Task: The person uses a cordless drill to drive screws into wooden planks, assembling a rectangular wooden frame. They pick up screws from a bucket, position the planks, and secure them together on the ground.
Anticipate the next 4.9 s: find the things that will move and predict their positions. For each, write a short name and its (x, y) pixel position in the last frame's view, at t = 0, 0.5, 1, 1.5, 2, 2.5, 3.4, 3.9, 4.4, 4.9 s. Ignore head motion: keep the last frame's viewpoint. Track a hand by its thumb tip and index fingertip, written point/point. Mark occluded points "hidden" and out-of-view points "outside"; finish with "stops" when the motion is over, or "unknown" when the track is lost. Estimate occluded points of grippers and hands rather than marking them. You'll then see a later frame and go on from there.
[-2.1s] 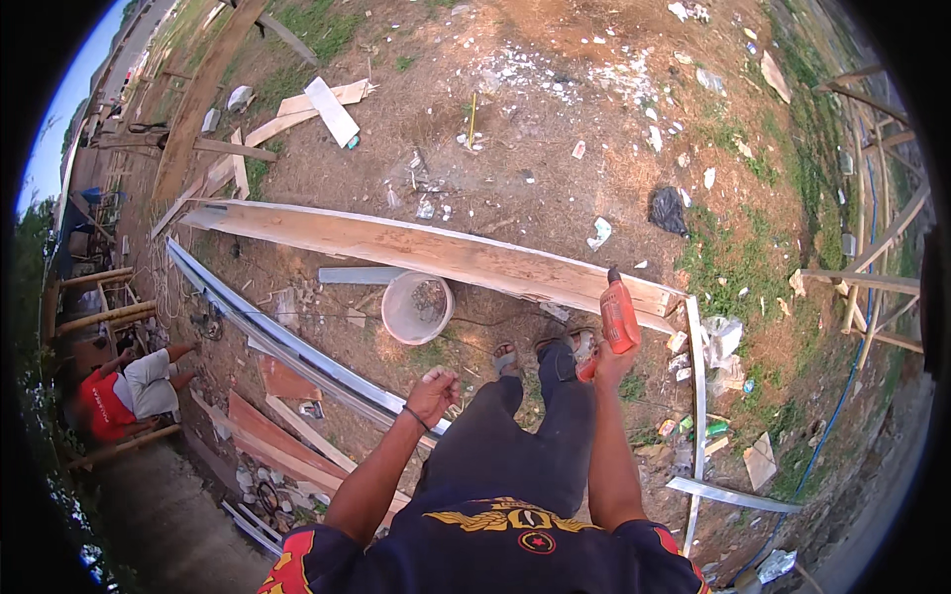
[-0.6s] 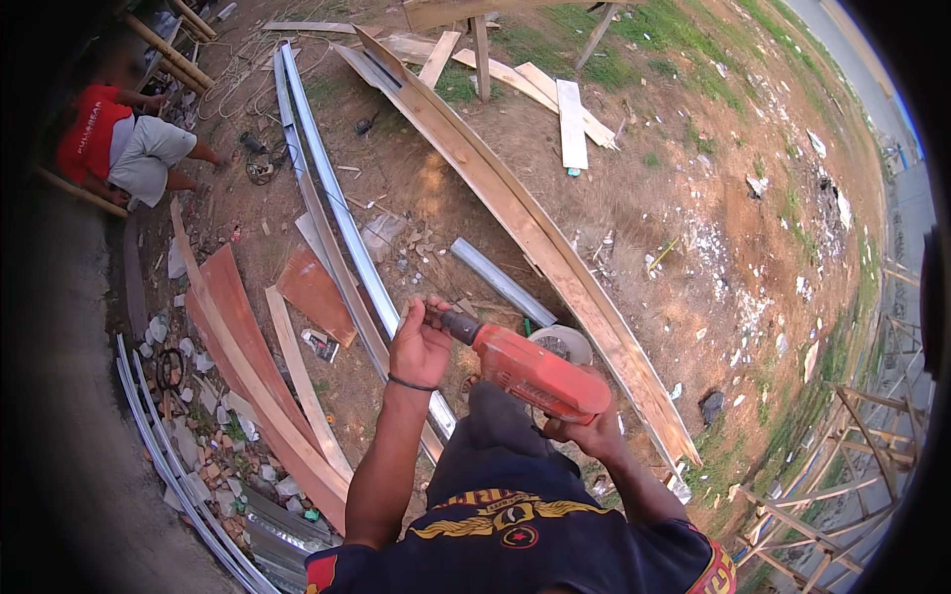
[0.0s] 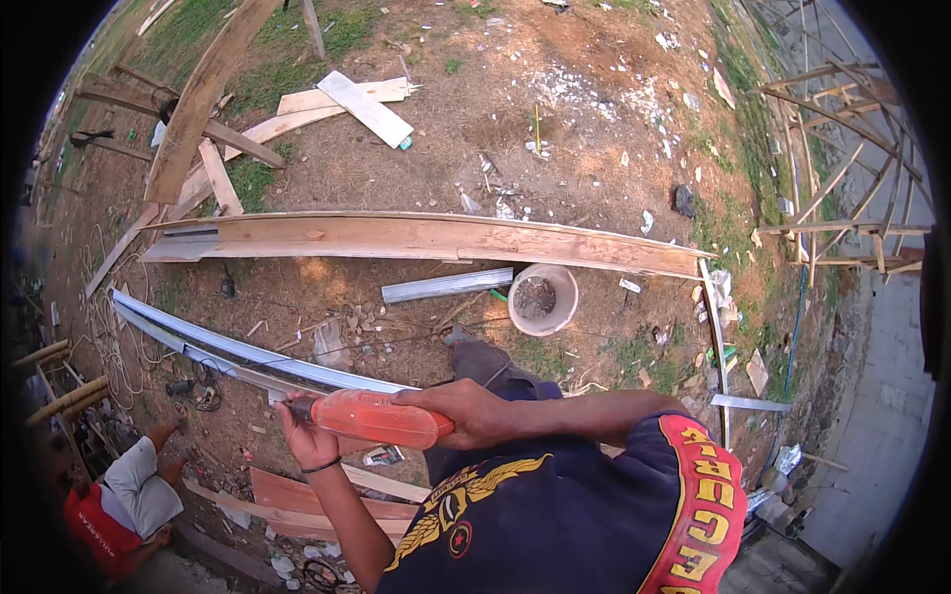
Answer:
orange power drill: (374, 417) (299, 356) (308, 331) (432, 336) (459, 342) (425, 289) (428, 247) (425, 225) stops
small dark screw: hidden hidden (242, 188) (439, 225) (499, 265) (482, 246) (457, 229) (449, 220) stops
left hand: (277, 403)/(287, 396) (214, 297)/(228, 297) (247, 201)/(259, 215) (298, 229)/(296, 239) (377, 173)/(365, 182) (432, 127)/(428, 128) (403, 214)/(401, 208) (414, 207)/(405, 209) (421, 213)/(411, 218) (417, 229)/(407, 223)
right hand: (434, 437)/(401, 398) (329, 402)/(330, 347) (303, 388)/(337, 341) (402, 369)/(436, 351) (425, 358)/(454, 358) (397, 280)/(416, 298) (409, 250)/(432, 263) (405, 226)/(427, 238) (404, 225)/(426, 236) (402, 221)/(412, 229)

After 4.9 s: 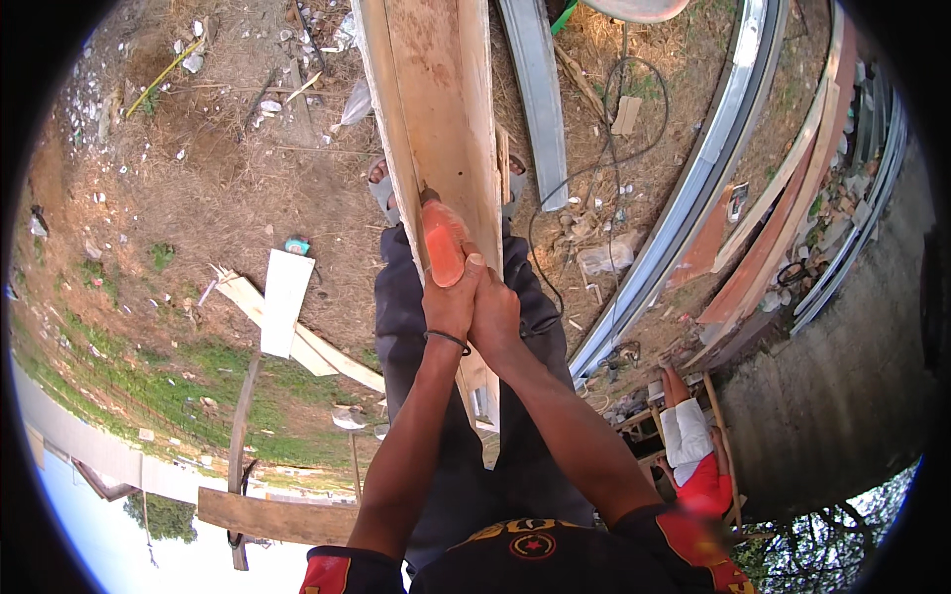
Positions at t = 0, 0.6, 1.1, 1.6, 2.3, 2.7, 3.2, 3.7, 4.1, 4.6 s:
left hand: (472, 258)/(455, 256) (468, 246)/(458, 249) (465, 248)/(449, 248) (470, 246)/(449, 250) (468, 247)/(448, 256) (464, 243)/(448, 259) (450, 270)/(445, 271) (439, 240)/(453, 243) (440, 234)/(453, 238) (440, 229)/(452, 233)
right hand: (462, 289)/(470, 259) (463, 281)/(471, 259) (458, 283)/(466, 261) (455, 282)/(468, 262) (450, 281)/(464, 263) (455, 276)/(463, 262) (448, 275)/(462, 231) (449, 289)/(464, 234) (449, 295)/(461, 243) (446, 294)/(457, 244)

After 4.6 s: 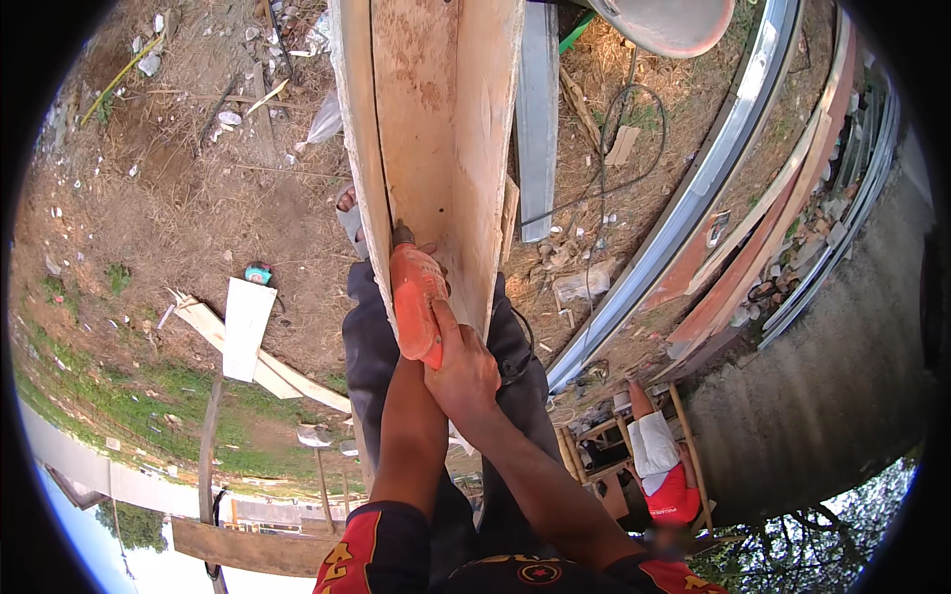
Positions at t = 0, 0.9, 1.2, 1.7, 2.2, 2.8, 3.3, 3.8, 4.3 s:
orange power drill: (418, 300) (418, 298) (418, 296) (416, 291) (420, 288) (428, 288) (540, 432) (584, 482) (576, 499)
left hand: (415, 268)/(428, 273) (421, 270)/(431, 276) (423, 272)/(433, 279) (425, 272)/(434, 280) (426, 266)/(434, 274) (427, 249)/(434, 258) (413, 276)/(415, 276) (378, 244)/(391, 230) (337, 240)/(359, 232)
right hand: (425, 350)/(439, 299) (423, 349)/(443, 298) (420, 344)/(443, 293) (418, 340)/(442, 288) (426, 334)/(444, 275) (446, 347)/(451, 286) (551, 478)/(593, 428) (580, 527)/(638, 472) (576, 539)/(638, 486)

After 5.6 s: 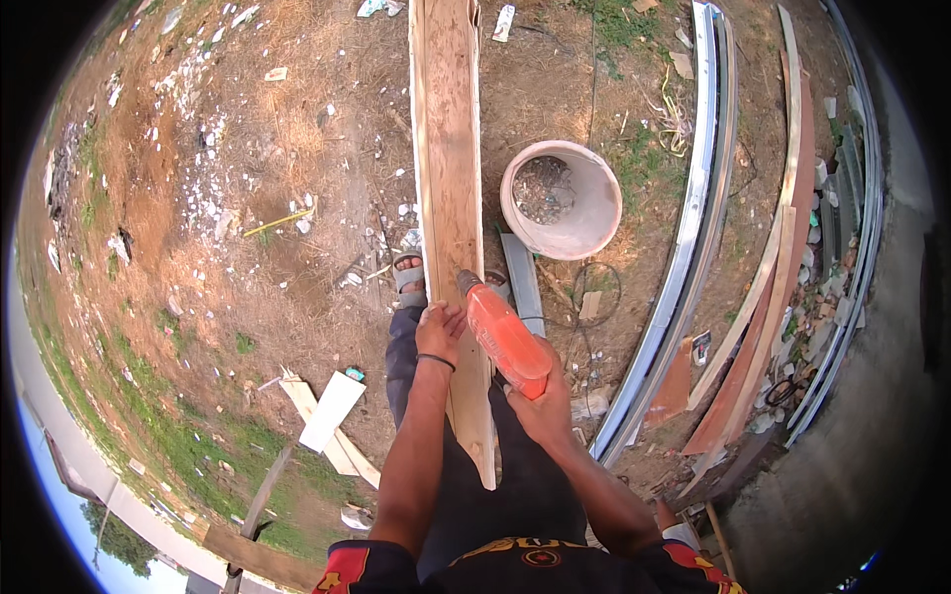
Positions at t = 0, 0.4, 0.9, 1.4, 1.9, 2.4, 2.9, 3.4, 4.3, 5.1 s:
orange power drill: (505, 340) (457, 277) (447, 280) (445, 282) (443, 279) (441, 277) (442, 269) (440, 280) (453, 306) (453, 324)
left hand: (435, 305)/(443, 303) (446, 296)/(460, 293) (425, 287)/(446, 284) (463, 291)/(455, 298) (460, 289)/(443, 307) (460, 281)/(445, 301) (458, 278)/(439, 305) (474, 403)/(496, 403) (564, 284)/(564, 281) (536, 203)/(533, 207)
right hand: (514, 389)/(537, 340) (464, 317)/(480, 274) (446, 316)/(466, 277) (451, 313)/(461, 299) (441, 311)/(463, 289) (439, 307)/(461, 291) (440, 300)/(461, 279) (439, 317)/(460, 276) (451, 352)/(473, 309) (452, 353)/(469, 320)

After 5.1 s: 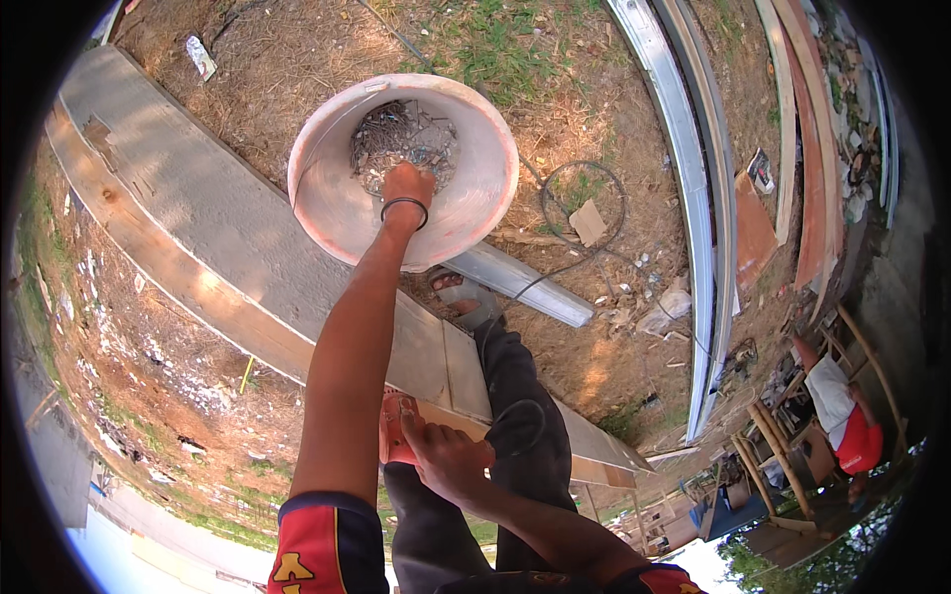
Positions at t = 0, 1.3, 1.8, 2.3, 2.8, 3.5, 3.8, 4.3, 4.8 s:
orange power drill: (398, 428) (124, 537) (90, 450) (83, 392) (67, 341) (80, 335) (87, 322) (120, 239) (135, 223)
left hand: (417, 178)/(418, 185) (104, 373)/(104, 359) (121, 303)/(126, 295) (205, 275)/(208, 260) (119, 244)/(128, 241) (120, 243)/(120, 237) (142, 233)/(143, 226) (141, 254)/(173, 225) (121, 233)/(158, 231)
right hand: (421, 452)/(409, 415) outside/(110, 560) (147, 561)/(66, 456) (102, 491)/(60, 399) (81, 438)/(45, 336) (92, 424)/(59, 327) (97, 406)/(68, 309) (126, 280)/(120, 214) (141, 257)/(140, 205)

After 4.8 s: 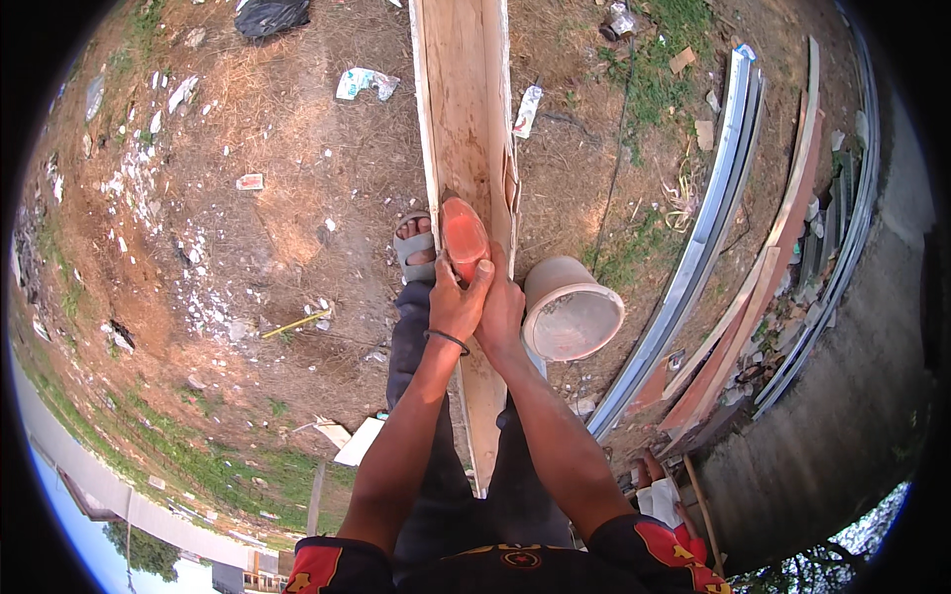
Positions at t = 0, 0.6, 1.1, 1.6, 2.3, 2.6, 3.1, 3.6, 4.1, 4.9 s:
orange power drill: (464, 238) (459, 231) (455, 228) (458, 230) (453, 214) (467, 232) (601, 401) (636, 448) (547, 456) (548, 529)
right hand: (465, 278)/(494, 243) (454, 276)/(478, 261) (458, 272)/(480, 252) (459, 271)/(481, 262) (460, 246)/(482, 231) (471, 259)/(500, 231) (607, 428)/(628, 396) (644, 470)/(656, 443) (579, 470)/(562, 454) (569, 532)/(552, 530)

